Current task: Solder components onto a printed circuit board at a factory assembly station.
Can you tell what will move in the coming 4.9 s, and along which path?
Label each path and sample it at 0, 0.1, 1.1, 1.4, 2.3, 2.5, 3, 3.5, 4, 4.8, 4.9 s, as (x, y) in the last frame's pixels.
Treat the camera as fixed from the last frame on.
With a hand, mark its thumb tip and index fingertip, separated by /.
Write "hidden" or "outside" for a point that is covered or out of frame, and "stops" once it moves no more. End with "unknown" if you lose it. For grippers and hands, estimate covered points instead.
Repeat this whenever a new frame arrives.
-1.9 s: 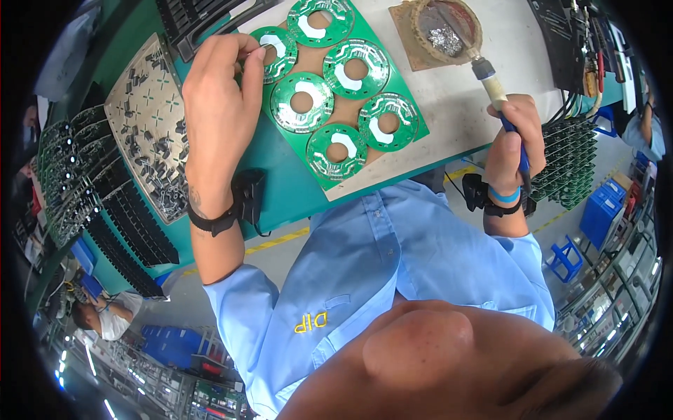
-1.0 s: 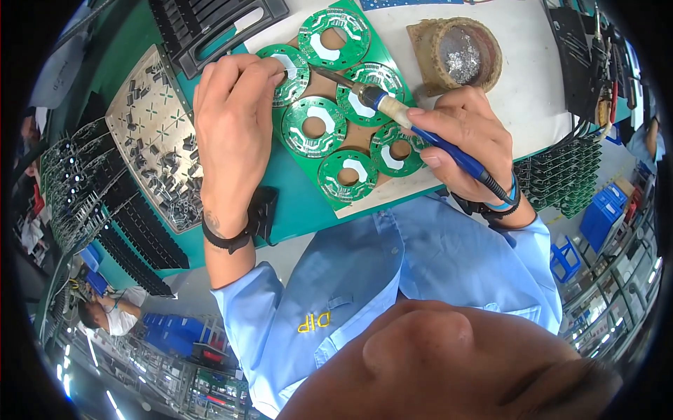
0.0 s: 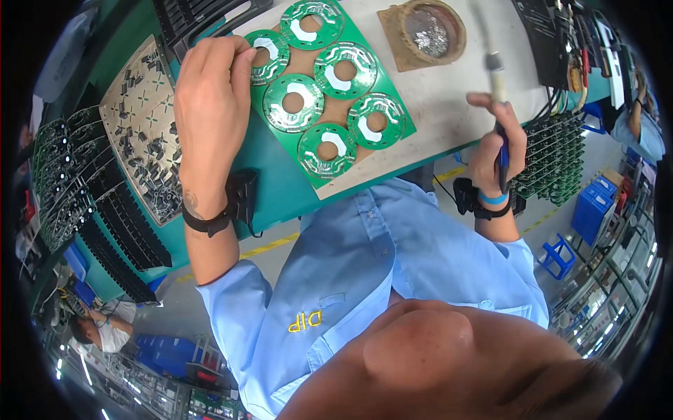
blue-handled soldering iron: (497, 86) (508, 70) (518, 62) (483, 70) (382, 66) (382, 73) (379, 75) (388, 79) (377, 83) stops
thin solder wire: (258, 48) (258, 47) (266, 37) (269, 34) (276, 37) (276, 37) (277, 37) (270, 32) (277, 29) (281, 29) (282, 30)
round solder dross cup on cardboard base: (431, 33) (431, 33) (487, 44) stops
left hand: (249, 53)/(245, 50) (249, 51)/(244, 49) (241, 47)/(238, 44) (251, 39)/(250, 34) (261, 45)/(257, 41) (262, 45)/(257, 41) (263, 46)/(260, 41) (255, 34)/(254, 28) (264, 28)/(263, 19) (266, 27)/(268, 18) (268, 26)/(269, 17)
right hand: (479, 127)/(484, 101) (468, 103)/(475, 81) (493, 82)/(501, 63) (499, 115)/(486, 69) (399, 94)/(379, 62) (397, 100)/(377, 67) (398, 103)/(373, 70) (416, 106)/(389, 77) (410, 112)/(372, 92) (397, 122)/(370, 99) (398, 125)/(370, 99)

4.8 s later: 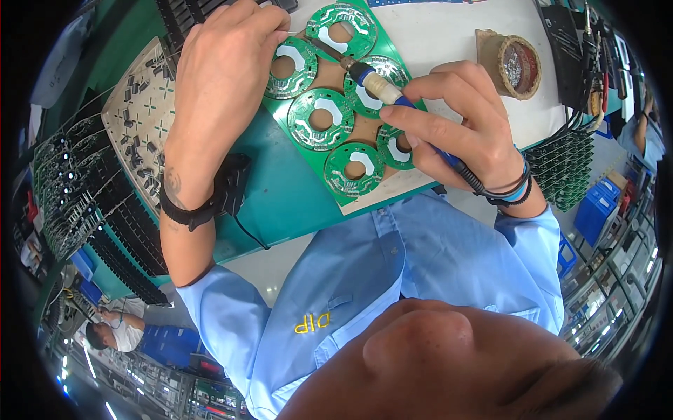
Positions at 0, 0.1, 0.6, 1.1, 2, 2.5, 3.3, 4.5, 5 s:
blue-handled soldering iron: (397, 100) (397, 100) (399, 102) (425, 87) (417, 81) (417, 77) (436, 86) (428, 94) (417, 80)
left hand: (280, 32)/(281, 22) (281, 32)/(282, 21) (272, 33)/(268, 28) (282, 32)/(274, 22) (286, 35)/(280, 28) (292, 36)/(287, 28) (285, 41)/(279, 35) (282, 40)/(277, 35) (295, 38)/(290, 34)
right hand: (418, 139)/(394, 120) (418, 141)/(394, 120) (419, 143)/(395, 123) (443, 115)/(433, 83) (434, 110)/(422, 77) (432, 105)/(420, 74) (450, 113)/(443, 85) (440, 129)/(433, 89) (430, 112)/(417, 77)

